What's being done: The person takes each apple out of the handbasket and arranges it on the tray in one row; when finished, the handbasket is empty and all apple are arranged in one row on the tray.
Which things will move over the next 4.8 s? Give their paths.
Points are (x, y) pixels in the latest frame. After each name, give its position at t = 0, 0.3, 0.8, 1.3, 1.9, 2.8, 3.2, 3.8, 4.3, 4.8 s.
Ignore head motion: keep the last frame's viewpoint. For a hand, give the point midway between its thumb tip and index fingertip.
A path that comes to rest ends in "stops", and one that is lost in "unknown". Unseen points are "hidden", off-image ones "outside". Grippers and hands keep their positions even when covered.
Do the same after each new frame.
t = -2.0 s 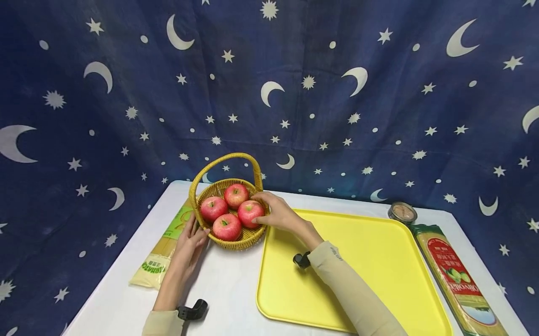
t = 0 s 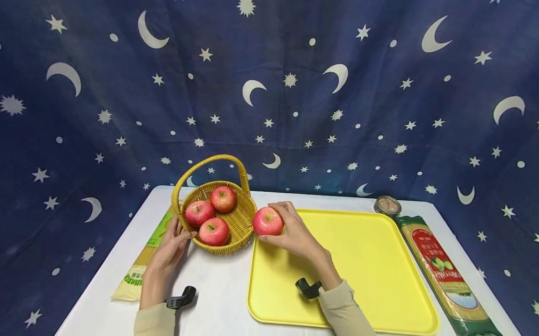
red apple: (268, 222) (273, 224) (278, 228) (273, 232) (272, 233) (272, 238) stops
right hand: (264, 224) (271, 225) (277, 230) (271, 234) (271, 234) (243, 222) (226, 223) (213, 229) stops

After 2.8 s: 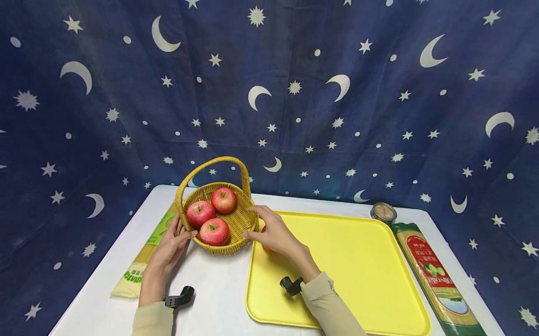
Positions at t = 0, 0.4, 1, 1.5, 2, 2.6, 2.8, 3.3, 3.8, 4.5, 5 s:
red apple: (214, 232) (214, 232) (214, 231) (213, 231) (215, 229) (233, 225) (241, 225) (275, 229) (301, 236) (305, 238) (304, 238)
right hand: (245, 223) (227, 223) (214, 229) (213, 231) (213, 229) (231, 224) (239, 224) (274, 228) (299, 235) (306, 237) (304, 238)

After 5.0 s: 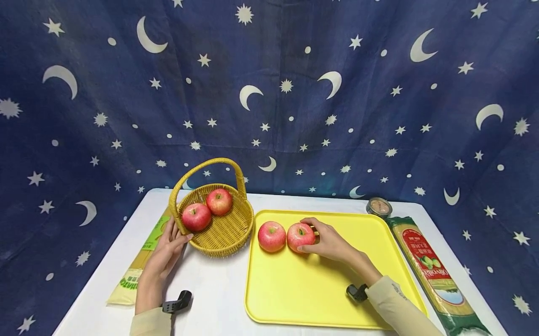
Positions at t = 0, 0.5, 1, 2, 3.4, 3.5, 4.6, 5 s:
red apple: (219, 202) (219, 202) (219, 202) (219, 201) (220, 207) (220, 208) (225, 218) (225, 218)
right hand: (301, 237) (300, 234) (275, 221) (222, 210) (217, 208) (218, 209) (225, 217) (225, 217)

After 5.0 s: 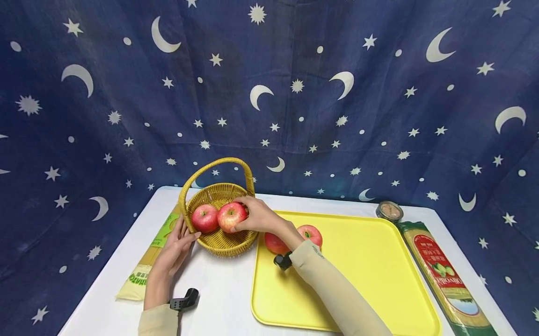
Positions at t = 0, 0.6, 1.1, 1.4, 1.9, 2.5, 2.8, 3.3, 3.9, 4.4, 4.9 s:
red apple: (232, 217) (245, 218) (279, 222) (297, 224) (293, 242) (300, 285) (303, 286) (316, 289) (348, 286) (350, 268) (354, 268)
right hand: (233, 216) (247, 217) (282, 221) (299, 224) (302, 236) (288, 277) (295, 280) (309, 290) (345, 289) (346, 276) (351, 270)

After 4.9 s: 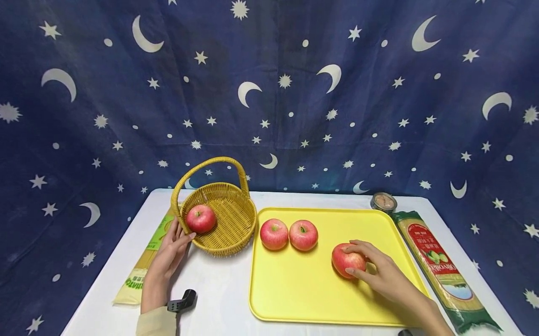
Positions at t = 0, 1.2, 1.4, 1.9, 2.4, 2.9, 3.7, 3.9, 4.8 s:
red apple: (349, 260) (332, 239) stops
right hand: (346, 263) (331, 237) (316, 227) (282, 218) (252, 216) (228, 216) (199, 216) (196, 219) (208, 228)

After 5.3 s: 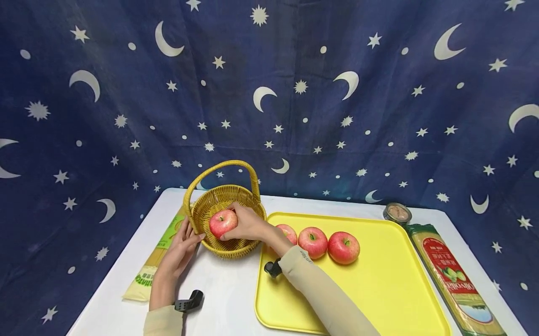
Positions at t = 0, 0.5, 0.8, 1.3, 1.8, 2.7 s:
red apple: (223, 224) (235, 226) (247, 224) (281, 225) (332, 223) (379, 244)
right hand: (224, 226) (236, 225) (247, 224) (283, 226) (336, 226) (382, 242)

